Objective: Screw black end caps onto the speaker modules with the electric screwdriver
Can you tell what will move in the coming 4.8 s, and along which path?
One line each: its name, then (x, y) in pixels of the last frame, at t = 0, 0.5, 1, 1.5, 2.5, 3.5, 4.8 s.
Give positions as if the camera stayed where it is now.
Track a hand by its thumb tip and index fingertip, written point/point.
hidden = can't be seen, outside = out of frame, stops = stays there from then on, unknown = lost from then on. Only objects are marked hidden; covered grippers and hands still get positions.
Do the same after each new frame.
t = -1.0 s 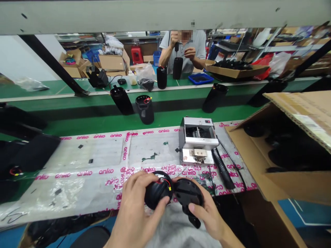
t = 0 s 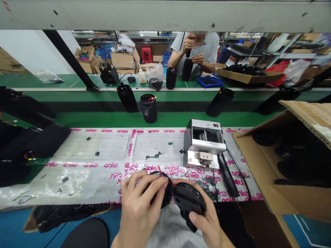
black cylindrical speaker module: (159, 190) (157, 190) (157, 191) (160, 190) (160, 191) (154, 194) (163, 194)
black end cap with strap: (189, 199) (189, 200) (189, 196) (186, 177) (180, 183) (163, 191) (164, 192)
left hand: (159, 181)/(167, 181) (157, 182)/(158, 180) (158, 183)/(162, 184) (161, 184)/(167, 184) (163, 183)/(165, 185) (165, 191)/(158, 183) (164, 207)/(153, 169)
right hand: (192, 214)/(179, 185) (191, 214)/(178, 184) (191, 203)/(180, 181) (195, 173)/(177, 162) (183, 205)/(168, 175) (156, 237)/(161, 171) (165, 205)/(167, 172)

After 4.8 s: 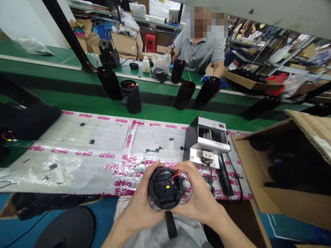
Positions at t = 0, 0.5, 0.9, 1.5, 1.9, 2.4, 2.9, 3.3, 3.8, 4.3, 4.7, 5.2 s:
black cylindrical speaker module: (164, 190) (167, 190) (168, 189) (172, 190) (182, 189) (174, 195) (170, 193) (169, 191) (166, 189) (168, 185) (175, 182) (172, 182)
black end cap with strap: (166, 188) (169, 189) (169, 189) (174, 189) (183, 189) (175, 194) (171, 192) (170, 189) (166, 187) (168, 184) (175, 180) (172, 180)
left hand: (163, 202)/(156, 164) (167, 181)/(169, 183) (170, 176)/(169, 185) (173, 180)/(174, 185) (176, 183)/(175, 183) (178, 182)/(172, 187) (172, 175)/(169, 184) (162, 191)/(169, 176) (145, 181)/(154, 167) (148, 179)/(152, 167) (156, 176)/(161, 169) (158, 174)/(168, 162)
right hand: (165, 201)/(172, 168) (165, 205)/(173, 171) (167, 208)/(175, 176) (165, 206)/(175, 174) (169, 200)/(174, 173) (166, 202)/(172, 173) (166, 202)/(173, 173) (167, 206)/(178, 175) (186, 203)/(176, 164) (182, 194)/(181, 169) (186, 189)/(181, 171) (184, 187)/(183, 168)

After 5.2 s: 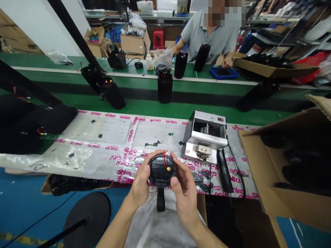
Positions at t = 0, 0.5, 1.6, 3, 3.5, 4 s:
black electric screwdriver: (224, 172) (224, 172) (318, 179) hidden hidden hidden
left hand: (148, 164)/(161, 154) (160, 152)/(167, 157) (160, 153)/(173, 164) (163, 152)/(178, 164) (161, 152)/(180, 163) (157, 170)/(161, 153)

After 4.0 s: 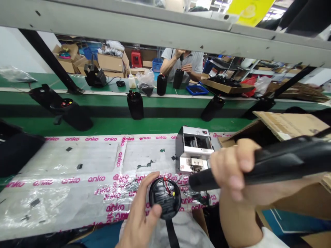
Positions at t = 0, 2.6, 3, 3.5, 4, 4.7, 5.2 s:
black cylindrical speaker module: (164, 199) (168, 196) stops
black end cap with strap: (165, 198) (168, 195) (168, 193) (167, 193) (170, 192) (171, 193) (168, 192)
black electric screwdriver: hidden (182, 181) (274, 176) (232, 160) (230, 177) (224, 219) hidden
left hand: (159, 196)/(158, 175) (181, 214)/(166, 174) (179, 204)/(160, 174) (180, 203)/(159, 174) (182, 205)/(161, 174) (180, 204)/(162, 175) (180, 206)/(158, 174)

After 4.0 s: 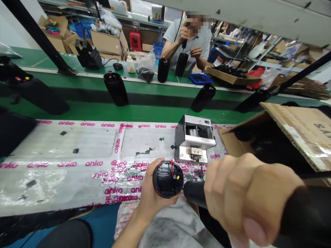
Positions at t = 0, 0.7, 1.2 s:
black electric screwdriver: (239, 163) (246, 208) hidden

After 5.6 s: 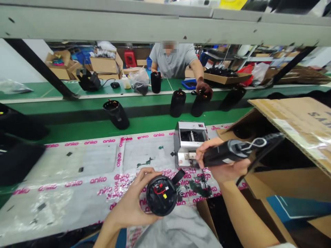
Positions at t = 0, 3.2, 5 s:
black cylindrical speaker module: (160, 197) (56, 120) (56, 120)
black end cap with strap: (161, 196) (40, 110) (40, 110)
black electric screwdriver: (225, 153) (262, 170) (215, 170)
left hand: (159, 213)/(163, 175) (126, 184)/(112, 162) unknown
right hand: (250, 163)/(201, 149) (326, 171)/(258, 158) (236, 131)/(240, 128)

